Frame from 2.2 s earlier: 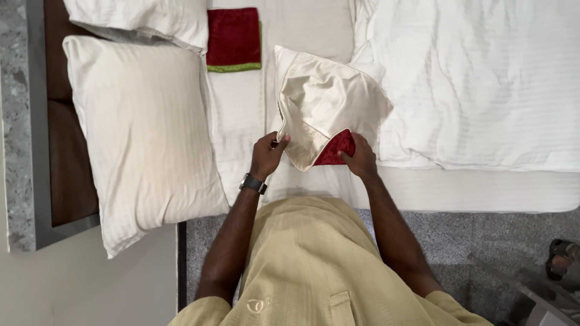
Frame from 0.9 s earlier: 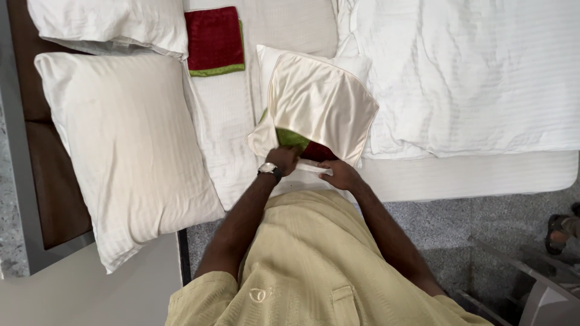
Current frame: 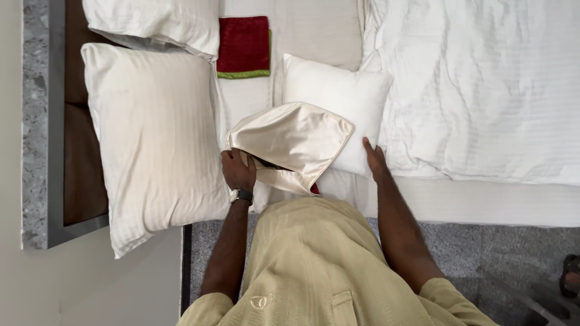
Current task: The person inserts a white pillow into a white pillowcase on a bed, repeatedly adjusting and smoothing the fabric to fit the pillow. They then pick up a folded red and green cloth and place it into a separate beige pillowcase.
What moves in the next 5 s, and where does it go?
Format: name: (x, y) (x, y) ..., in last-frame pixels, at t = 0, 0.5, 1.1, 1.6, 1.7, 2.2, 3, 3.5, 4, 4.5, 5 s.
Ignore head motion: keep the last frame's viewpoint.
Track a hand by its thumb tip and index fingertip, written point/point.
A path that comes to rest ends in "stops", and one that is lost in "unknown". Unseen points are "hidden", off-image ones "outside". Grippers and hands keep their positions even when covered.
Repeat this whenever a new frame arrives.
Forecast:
small white cushion insert: (335, 110) (331, 116) (390, 117) (350, 166) (352, 166) (347, 156) (317, 158) (319, 157) (333, 156) (333, 159) (342, 153)
cream, red and green satin cushion cover: (290, 145) (275, 135) (281, 111) (283, 91) (285, 99) (278, 110) (277, 101) (285, 89) (299, 83) (299, 113) (296, 111)
left hand: (250, 157)/(238, 149) (257, 142)/(250, 130) (273, 98)/(269, 96) (286, 108)/(282, 90) (281, 108)/(277, 89) (262, 149)/(240, 135) (250, 142)/(252, 132) (274, 90)/(273, 78) (298, 122)/(304, 107) (278, 164)/(263, 151) (281, 161)/(279, 157)
right hand: (364, 138)/(366, 145) (349, 136)/(350, 138) (386, 165)/(379, 161) (370, 143)/(376, 137) (373, 132)/(384, 126) (357, 128)/(378, 126) (297, 142)/(308, 120) (297, 144)/(306, 121) (328, 129)/(342, 112) (352, 135)/(362, 131) (306, 195)/(303, 162)

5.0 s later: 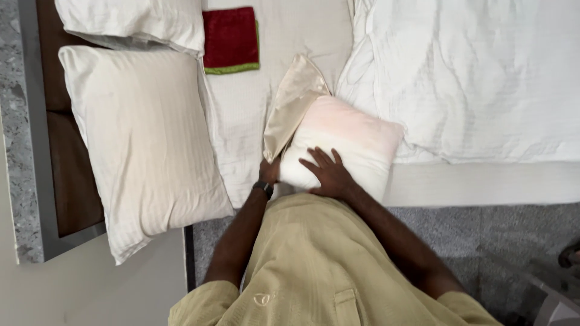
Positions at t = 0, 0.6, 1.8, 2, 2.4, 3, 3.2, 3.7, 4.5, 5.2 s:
small white cushion insert: (341, 147) (349, 135) (346, 136) (348, 131) (327, 124) (309, 117) (309, 121) (299, 121) (309, 134) (320, 147)
cream, red and green satin cushion cover: (292, 104) (290, 100) (291, 99) (293, 91) (286, 71) (288, 63) (292, 65) (287, 75) (308, 82) (317, 76)
left hand: (280, 157)/(277, 152) (289, 148)/(270, 137) (292, 151)/(284, 147) (295, 143)/(286, 141) (286, 98)/(285, 91) (290, 112)/(282, 96) (286, 114)/(286, 103) (257, 108)/(249, 101) (238, 121)/(249, 116) (296, 99)/(290, 90)
right hand: (307, 190)/(302, 157) (315, 147)/(314, 119) (300, 152)/(293, 140) (300, 137)/(295, 131) (294, 98)/(294, 96) (299, 104)/(303, 91) (302, 104)/(296, 89) (285, 135)/(287, 132) (366, 98)/(360, 90) (324, 117)/(324, 111)

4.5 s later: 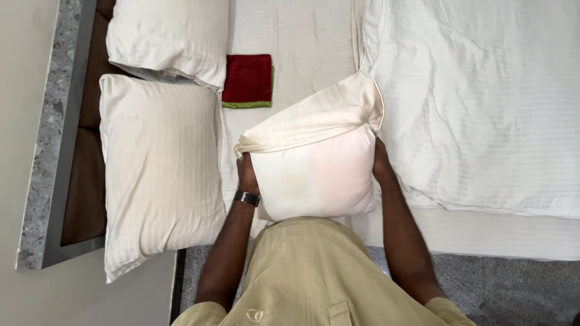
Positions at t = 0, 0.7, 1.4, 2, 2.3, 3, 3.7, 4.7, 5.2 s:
small white cushion insert: (313, 163) (322, 174) (324, 172) (323, 173) (313, 169) (303, 173) (277, 182) (276, 187) (277, 187)
cream, red and green satin cushion cover: (315, 116) (324, 111) (332, 122) (322, 118) (311, 113) (301, 120) (263, 140) (269, 151) (266, 154)
left hand: (248, 145)/(259, 142) (303, 129)/(299, 121) (313, 143)/(312, 128) (313, 141)/(308, 136) (318, 140)/(294, 124) (276, 138)/(272, 134) (236, 150)/(227, 143) (244, 167)/(235, 149) (241, 167)/(235, 147)
right hand: (367, 134)/(362, 128) (327, 147)/(328, 142) (339, 174)/(343, 178) (337, 169)/(343, 167) (325, 154)/(324, 146) (318, 164)/(315, 164) (310, 172)/(306, 153) (315, 183)/(311, 189) (309, 189)/(315, 200)

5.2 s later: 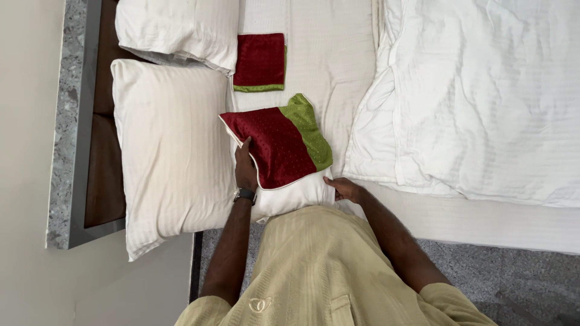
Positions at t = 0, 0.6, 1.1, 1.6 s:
small white cushion insert: (290, 177) (309, 170) (309, 169) (320, 161)
cream, red and green satin cushion cover: (279, 142) (289, 129) (285, 135) (305, 130)
left hand: (253, 157)/(247, 136) (302, 162)/(289, 142) (321, 159)/(318, 135) (317, 118)/(316, 110)
right hand: (323, 178)/(329, 189) (336, 137)/(337, 148) (344, 175)/(346, 178) (329, 170)/(331, 179)

